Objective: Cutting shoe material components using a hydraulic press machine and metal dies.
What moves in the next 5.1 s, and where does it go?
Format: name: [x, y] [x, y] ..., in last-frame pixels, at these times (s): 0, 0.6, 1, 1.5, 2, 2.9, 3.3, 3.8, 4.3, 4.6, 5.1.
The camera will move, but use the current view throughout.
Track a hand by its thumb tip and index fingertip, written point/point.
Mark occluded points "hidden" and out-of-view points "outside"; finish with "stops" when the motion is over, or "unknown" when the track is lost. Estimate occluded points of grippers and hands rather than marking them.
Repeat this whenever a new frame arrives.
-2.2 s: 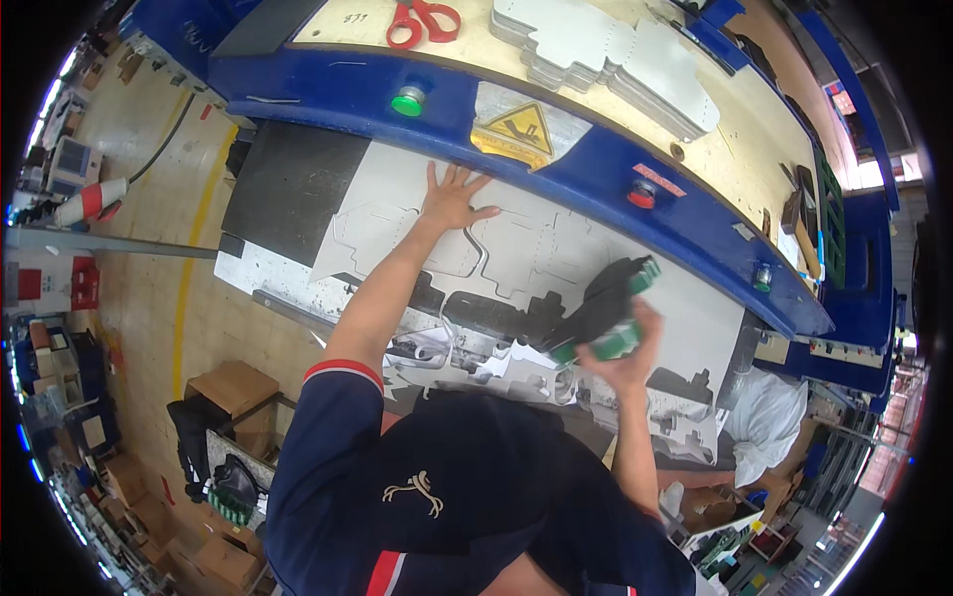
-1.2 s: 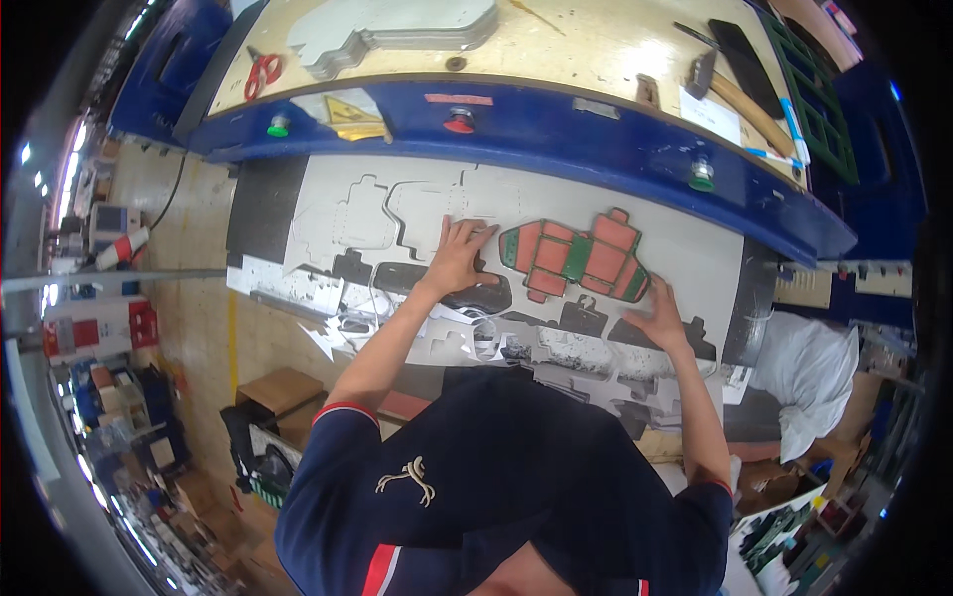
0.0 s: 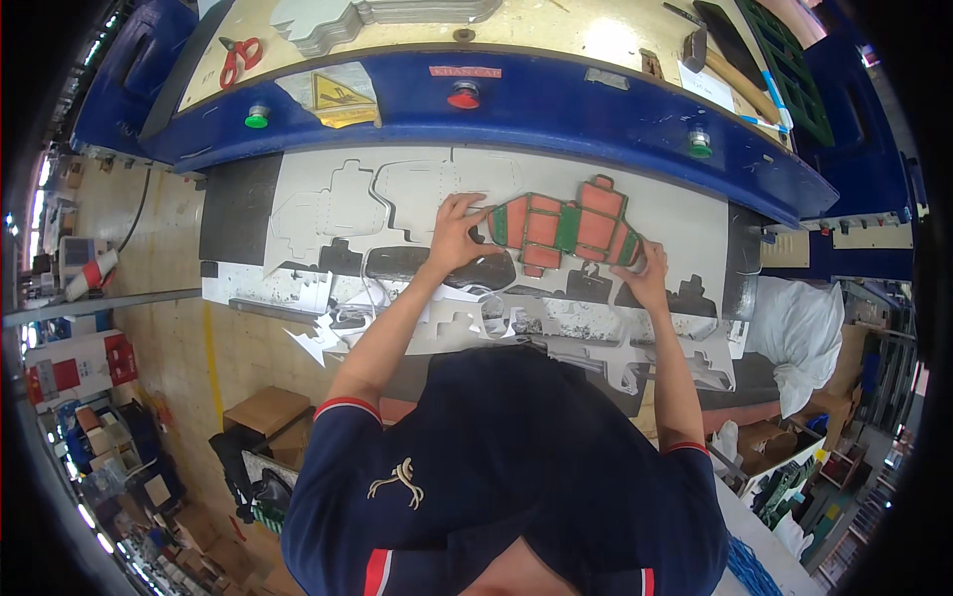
green cutting die with orange foam pads: [566, 226] [567, 229] [566, 232] [568, 228] [570, 219] [568, 183] stops
large grey material sheet: [484, 223] [484, 223] [484, 223] [484, 223] [484, 223] [484, 223] [482, 191] [491, 188] [496, 194] stops
sliding press table with dark cutting board: [476, 268] [476, 268] [476, 268] [476, 268] [476, 268] [476, 268] [474, 186] [482, 172] [488, 182] [488, 182] [477, 187]
left hand: [496, 250]/[494, 209] [496, 250]/[493, 209] [498, 251]/[497, 205] [497, 252]/[497, 205] [496, 253]/[497, 205] [501, 232]/[495, 209] [541, 277]/[541, 258] [553, 244]/[545, 224] [554, 241]/[546, 216] [553, 238]/[546, 214] [541, 287]/[538, 261]
right hand: [615, 270]/[635, 235] [613, 271]/[635, 235] [612, 272]/[634, 236] [611, 273]/[634, 236] [611, 273]/[634, 236] [652, 242]/[675, 213] [712, 153]/[701, 166] [665, 189]/[659, 207] [565, 269]/[581, 230] [563, 261]/[580, 218] [554, 317]/[569, 277]

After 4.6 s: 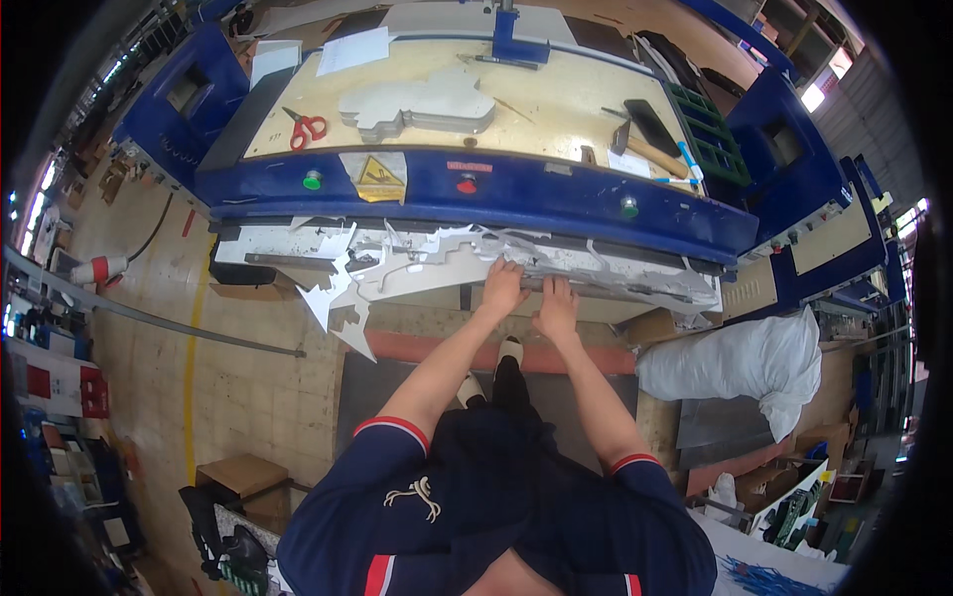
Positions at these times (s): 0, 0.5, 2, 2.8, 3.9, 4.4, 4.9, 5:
green cutting die with orange foam pads: [530, 222] [530, 222] [642, 289] [622, 277] stops
large grey material sheet: [479, 256] [479, 268] [492, 315] stops
sliding press table with dark cutting board: [474, 247] [464, 258] [472, 351] stops
left hand: [526, 292]/[519, 272] [519, 333]/[515, 312] [468, 251]/[455, 231] [565, 304]/[561, 247] [588, 311]/[574, 260] stops
right hand: [536, 312]/[547, 273] [531, 359]/[542, 324] [709, 283]/[697, 286] [657, 314]/[665, 315] [661, 303]/[670, 293] stops

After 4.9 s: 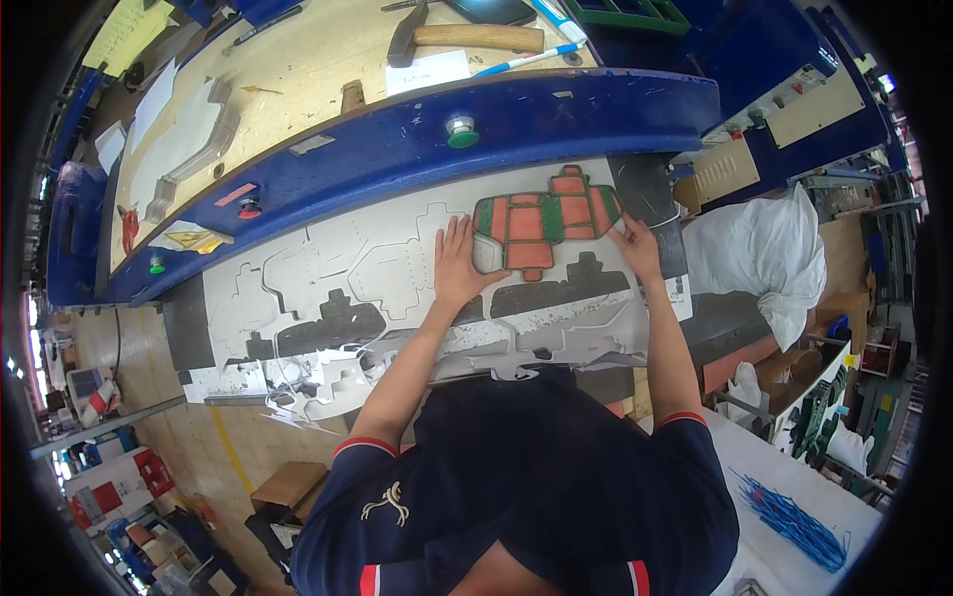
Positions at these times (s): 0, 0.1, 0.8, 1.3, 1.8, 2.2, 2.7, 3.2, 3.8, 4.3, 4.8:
green cutting die with orange foam pads: [549, 218] [550, 220] [550, 191] [550, 191] [550, 191] [550, 191] [550, 191] [550, 191] [560, 229] [694, 236] [651, 258]
large grey material sheet: [429, 271] [429, 271] [423, 269] [410, 243] [413, 249] [413, 249] [416, 244] [421, 270] [415, 304] stops
sliding press table with dark cutting board: [432, 310] [432, 310] [417, 283] [403, 243] [390, 246] [390, 246] [396, 236] [410, 284] [424, 320] stops
left hand: [507, 273]/[470, 219] [507, 274]/[469, 221] [442, 357]/[432, 352] [432, 287]/[418, 283] [422, 278]/[414, 271] [423, 273]/[415, 263] [422, 280]/[413, 270] [436, 370]/[429, 371] unknown
right hand: [610, 232]/[621, 212] [610, 233]/[622, 213] [606, 180]/[605, 181] [469, 141]/[481, 159] [517, 227]/[526, 233] [517, 242]/[530, 241] [523, 245]/[530, 242] [537, 293]/[552, 298] [519, 260]/[523, 204] [713, 234]/[730, 212] [639, 294]/[642, 244]

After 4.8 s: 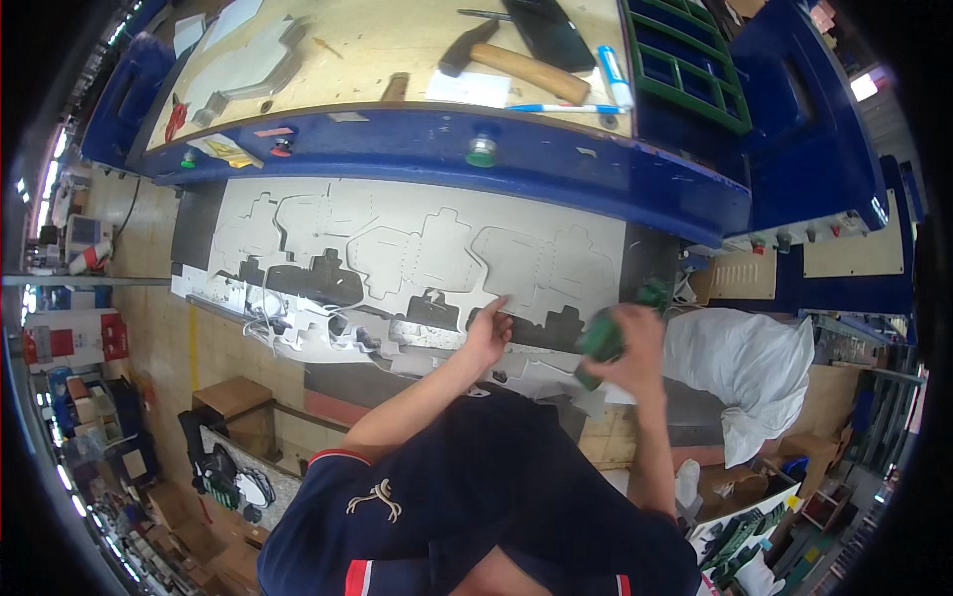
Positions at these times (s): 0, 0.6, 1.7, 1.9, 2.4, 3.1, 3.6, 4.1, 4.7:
green cutting die with orange foam pads: [621, 331] [599, 331] [614, 348] stops
grey die-cut piece: [548, 265] [543, 261] [560, 257] [571, 271] [590, 263] [432, 244] [427, 246] [429, 245] [431, 239]
left hand: [502, 299]/[504, 305] [496, 291]/[505, 290] [494, 280]/[515, 280] [493, 281]/[513, 279] [459, 285]/[461, 281] [430, 260]/[442, 266] [441, 261]/[449, 271] [454, 260]/[458, 266] [455, 259]/[459, 264]
right hand: [597, 358]/[618, 314] [545, 364]/[554, 320] [588, 298]/[585, 297] [601, 301]/[600, 304] [636, 278]/[628, 265] [499, 258]/[509, 243] [486, 250]/[497, 245] [478, 242]/[490, 229] [491, 215]/[504, 207]

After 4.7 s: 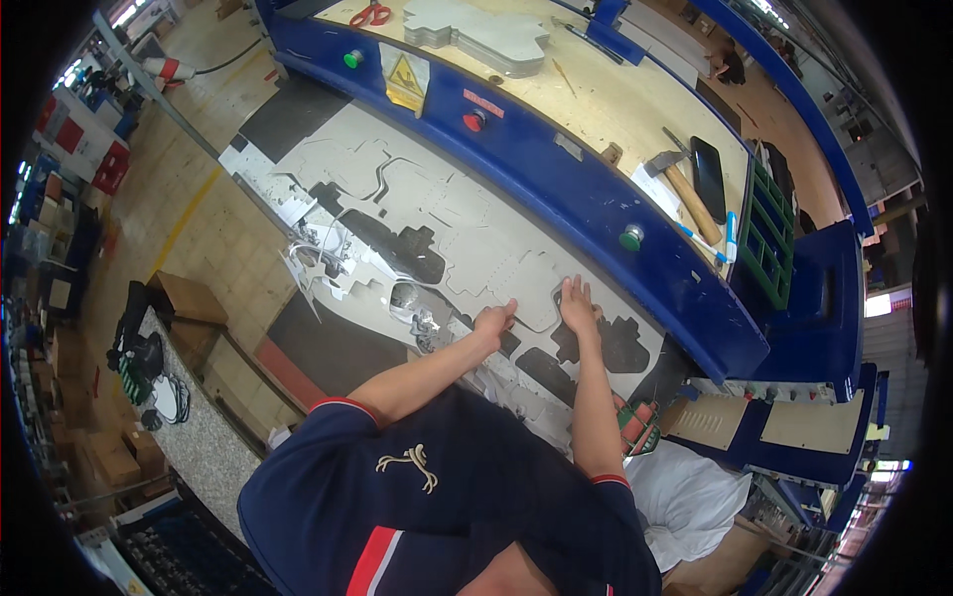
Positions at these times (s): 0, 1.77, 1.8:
grey die-cut piece: [503, 271] [520, 280] [520, 281]
left hand: [517, 299]/[515, 305] [465, 294]/[474, 293] [462, 290]/[470, 288]
right hand: [567, 280]/[573, 279] [556, 308]/[549, 297] [556, 309]/[549, 298]

